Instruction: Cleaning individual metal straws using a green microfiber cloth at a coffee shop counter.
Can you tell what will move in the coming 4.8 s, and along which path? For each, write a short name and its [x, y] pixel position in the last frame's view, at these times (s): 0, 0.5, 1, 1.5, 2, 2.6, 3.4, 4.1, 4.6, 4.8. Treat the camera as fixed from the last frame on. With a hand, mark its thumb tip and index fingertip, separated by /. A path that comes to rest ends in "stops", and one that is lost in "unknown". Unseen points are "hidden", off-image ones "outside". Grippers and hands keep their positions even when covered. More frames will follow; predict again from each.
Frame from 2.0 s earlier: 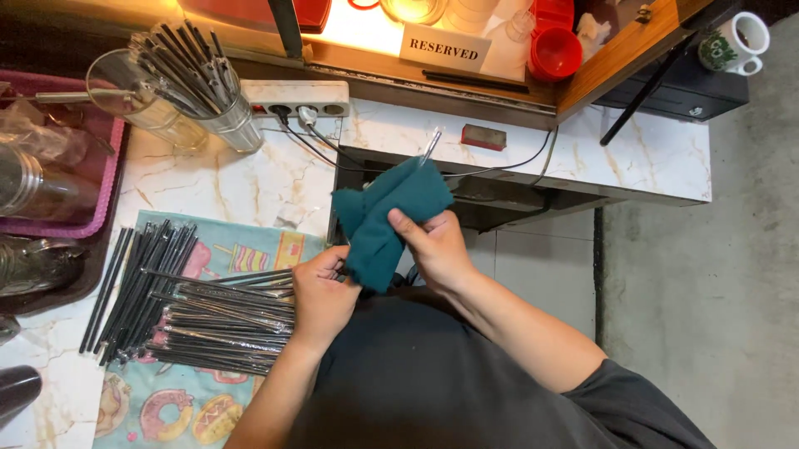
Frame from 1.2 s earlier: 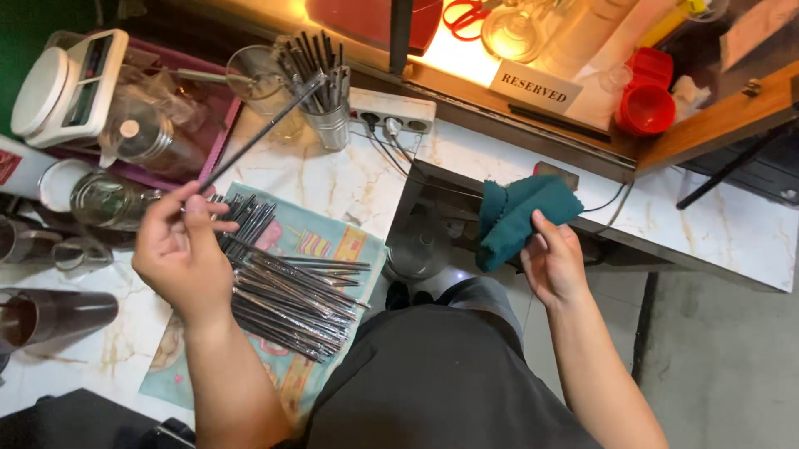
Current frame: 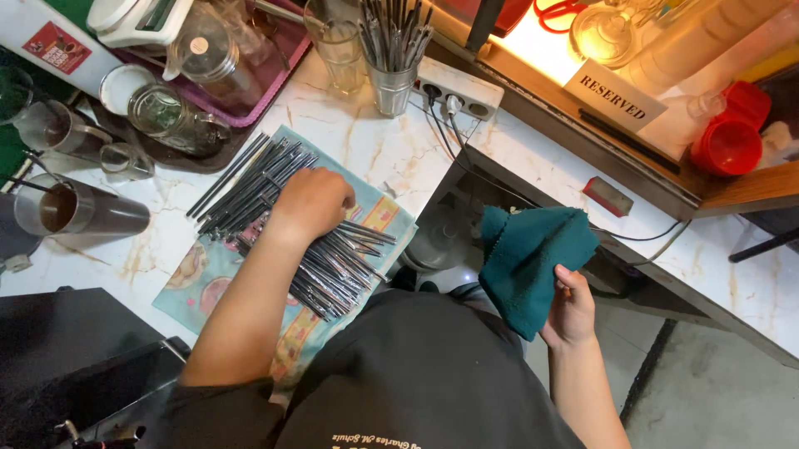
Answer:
green microfiber cloth: [532, 259] [519, 254] [486, 242] [520, 242] [626, 209] [486, 251] [543, 267] [500, 235] [560, 207] [623, 200]
metal straw: [350, 226] [355, 208] [496, 233] [516, 221] [482, 226] [487, 213] [465, 176] [506, 224] [498, 237] [502, 205]
left hand: [342, 208]/[346, 203] [346, 217]/[347, 209] [477, 246]/[480, 246] [477, 254]/[481, 252] [443, 252]/[447, 252] [439, 226]/[441, 229] [406, 167]/[416, 168] [463, 269]/[465, 261] [467, 252]/[467, 249] [463, 225]/[464, 221]
right hand: [562, 270]/[541, 256] [546, 260]/[529, 257] [488, 270]/[485, 251] [523, 256]/[514, 242] [637, 216]/[619, 207] [497, 255]/[485, 248] [553, 282]/[545, 275] [510, 237]/[498, 231] [568, 210]/[557, 203] [627, 200]/[615, 197]

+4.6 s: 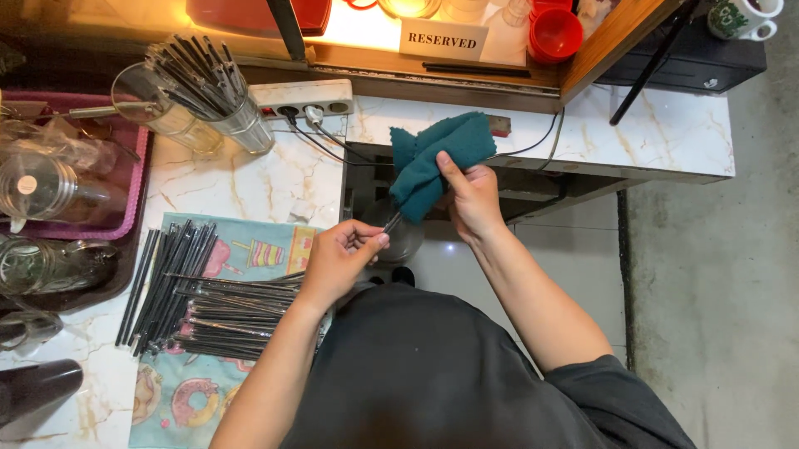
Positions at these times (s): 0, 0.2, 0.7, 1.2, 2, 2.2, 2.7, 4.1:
green microfiber cloth: [437, 158] [486, 125] [397, 209] [514, 137] [472, 207] [467, 210] [461, 211] [415, 231]
metal straw: [402, 212] [392, 182] [407, 183] [417, 200] [132, 168] [111, 150] hidden hidden
left hand: [383, 240]/[383, 237] [368, 217]/[369, 214] [395, 228]/[398, 237] [378, 234]/[383, 248] [64, 171]/[63, 189] [78, 147]/[65, 156] [235, 172]/[219, 171] [235, 209]/[218, 205]
right hand: [444, 157]/[434, 156] [488, 123]/[481, 125] [399, 219]/[393, 212] [528, 135]/[516, 126] [482, 208]/[474, 196] [477, 212]/[469, 205] [472, 219]/[469, 219] [434, 243]/[432, 242]

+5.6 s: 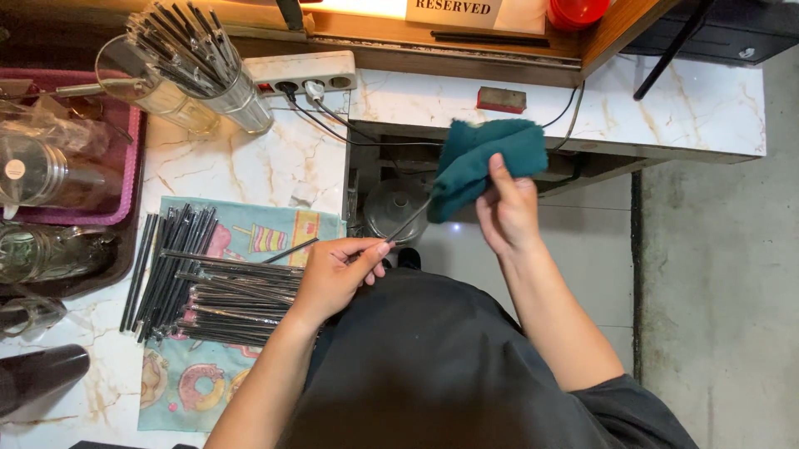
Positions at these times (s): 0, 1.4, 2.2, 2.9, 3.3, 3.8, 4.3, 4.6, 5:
green microfiber cloth: [484, 160] [442, 250] [420, 216] [477, 184] [423, 213] [420, 223] [418, 216] [414, 220] [403, 222]
metal straw: [416, 215] [301, 200] [420, 202] [278, 209] [50, 125] hidden hidden hidden hidden
metal straw: [282, 254] [282, 254] [282, 254] [282, 254] [282, 254] [282, 254] [270, 254] [253, 226] [305, 184]
left hand: [381, 248]/[390, 246] [242, 175]/[256, 180] [390, 245]/[394, 239] [231, 239]/[228, 223] [9, 139]/outside [213, 142]/[179, 117] [269, 262]/[264, 255] [251, 235]/[246, 226] [283, 174]/[272, 146]
right hand: [496, 160]/[487, 150] [448, 251]/[436, 245] [423, 220]/[414, 217] [490, 179]/[476, 181] [435, 216]/[429, 217] [432, 224]/[438, 230] [438, 219]/[425, 212] [435, 223]/[420, 218] [423, 233]/[415, 228]

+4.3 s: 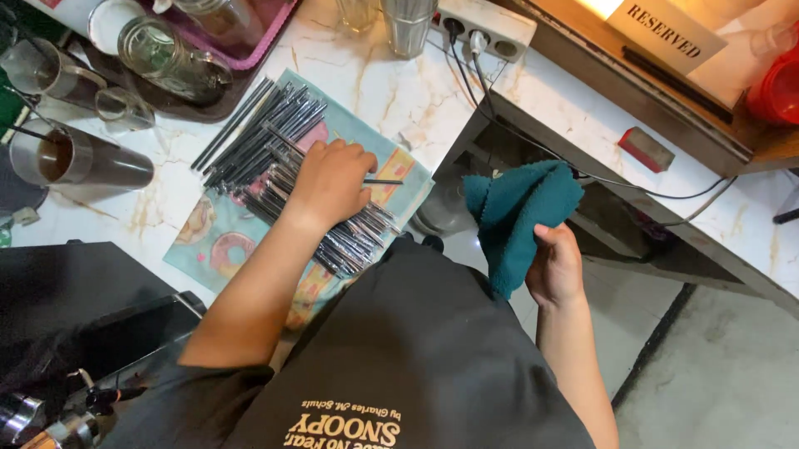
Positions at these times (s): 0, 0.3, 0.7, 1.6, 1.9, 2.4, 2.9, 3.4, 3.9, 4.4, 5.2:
green microfiber cloth: [522, 218] [519, 220] [511, 217] [512, 226] [532, 226] [530, 229] [627, 219] [548, 206] [636, 209] [557, 213] [644, 185]
metal straw: [356, 181] [361, 148] [433, 134] [506, 196] [489, 174] [518, 201] [502, 213] [531, 182] [520, 215] [552, 186] [506, 155]
left hand: [367, 187]/[366, 179] [376, 155]/[377, 145] [455, 115]/[452, 83] [486, 235]/[494, 228] [460, 215]/[469, 212] [497, 236]/[507, 244] [463, 217]/[465, 224] [506, 220]/[510, 206] [528, 227]/[523, 221] [538, 204]/[541, 221] [496, 187]/[497, 202]
right hand: [542, 231]/[530, 218] [541, 233]/[525, 221] [526, 236]/[518, 228] [518, 237]/[506, 232] [535, 238]/[523, 231] [534, 236]/[522, 228] [632, 226]/[618, 219] [549, 223]/[536, 212] [653, 217]/[637, 209] [553, 235]/[560, 209] [665, 209]/[652, 194]

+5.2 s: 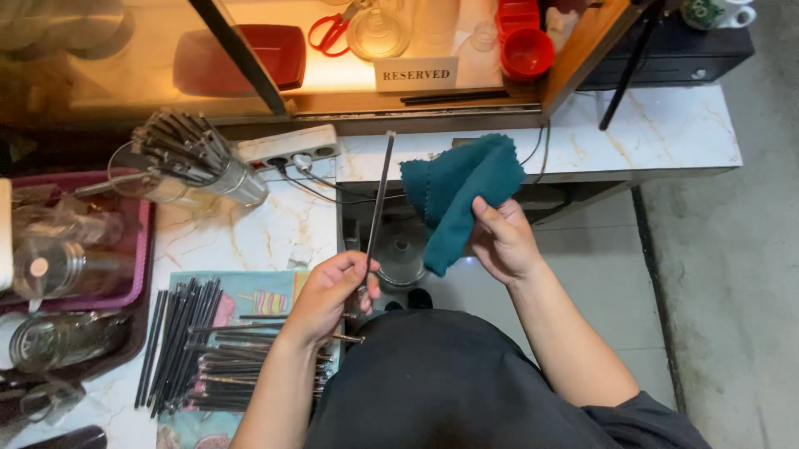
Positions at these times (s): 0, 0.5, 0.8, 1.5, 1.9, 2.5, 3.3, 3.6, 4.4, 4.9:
green microfiber cloth: [459, 191] [391, 276] [382, 299] [411, 266] [402, 276] [397, 254] [347, 256] [340, 272] [391, 178] [329, 265]
metal straw: [377, 215] [371, 246] [352, 271] [46, 250] hidden hidden hidden hidden hidden hidden
metal straw: hidden hidden hidden [289, 326] [289, 326] [280, 322] [313, 232] [334, 228] [325, 254] [326, 228]
left hand: [361, 262]/[375, 270] [319, 275]/[332, 266] [322, 251]/[333, 254] outside [191, 187]/[178, 183] [240, 326]/[247, 315] [311, 295]/[318, 279] [339, 289]/[345, 275] [307, 311]/[320, 308] [326, 287]/[341, 281]
right hand: [484, 199]/[471, 192] [400, 271]/[391, 272] [386, 294]/[368, 291] [415, 257]/[387, 252] [408, 264]/[380, 259] [415, 235]/[407, 251] [365, 267]/[355, 260] [348, 286]/[343, 285] [397, 176]/[400, 181] [337, 276]/[333, 277]

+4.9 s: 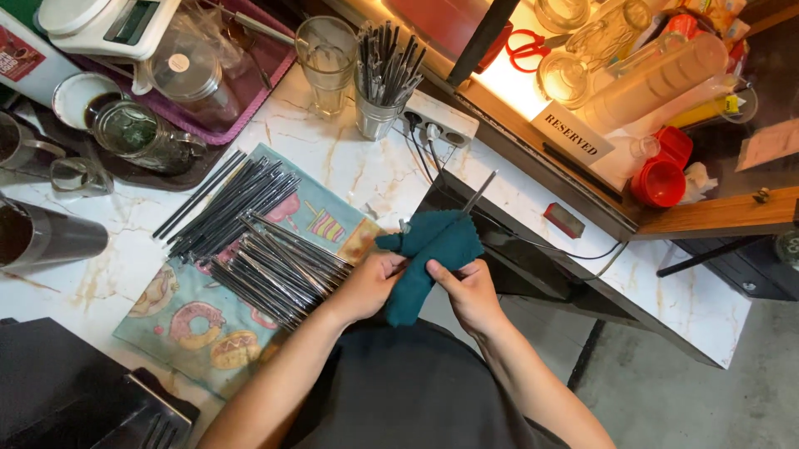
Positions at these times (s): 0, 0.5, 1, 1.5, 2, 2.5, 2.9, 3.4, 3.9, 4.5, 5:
green microfiber cloth: [431, 256] [534, 222] [456, 259] [527, 241] [472, 259] [449, 307] [488, 302] [440, 260] [514, 224] [517, 256] [491, 273]
metal straw: [449, 224] [447, 257] [491, 229] [462, 268] [478, 238] [439, 270] [406, 249] [476, 221] [425, 261] [394, 130] hidden
left hand: [417, 273]/[428, 274] [397, 287]/[396, 283] [440, 275]/[435, 269] [431, 287]/[417, 284] [443, 293]/[447, 295] [411, 231]/[422, 223] [352, 215]/[363, 223] [427, 270]/[426, 270] [382, 280]/[384, 273] [355, 122]/[352, 121] [351, 209]/[356, 203]
right hand: [433, 270]/[425, 267] [545, 224]/[536, 216] [456, 272]/[454, 280] [542, 240]/[532, 236] [485, 274]/[483, 285] [453, 302]/[443, 298] [491, 302]/[481, 301] [448, 279]/[438, 271] [524, 220]/[509, 218] [531, 259]/[521, 255] [510, 283]/[506, 288]

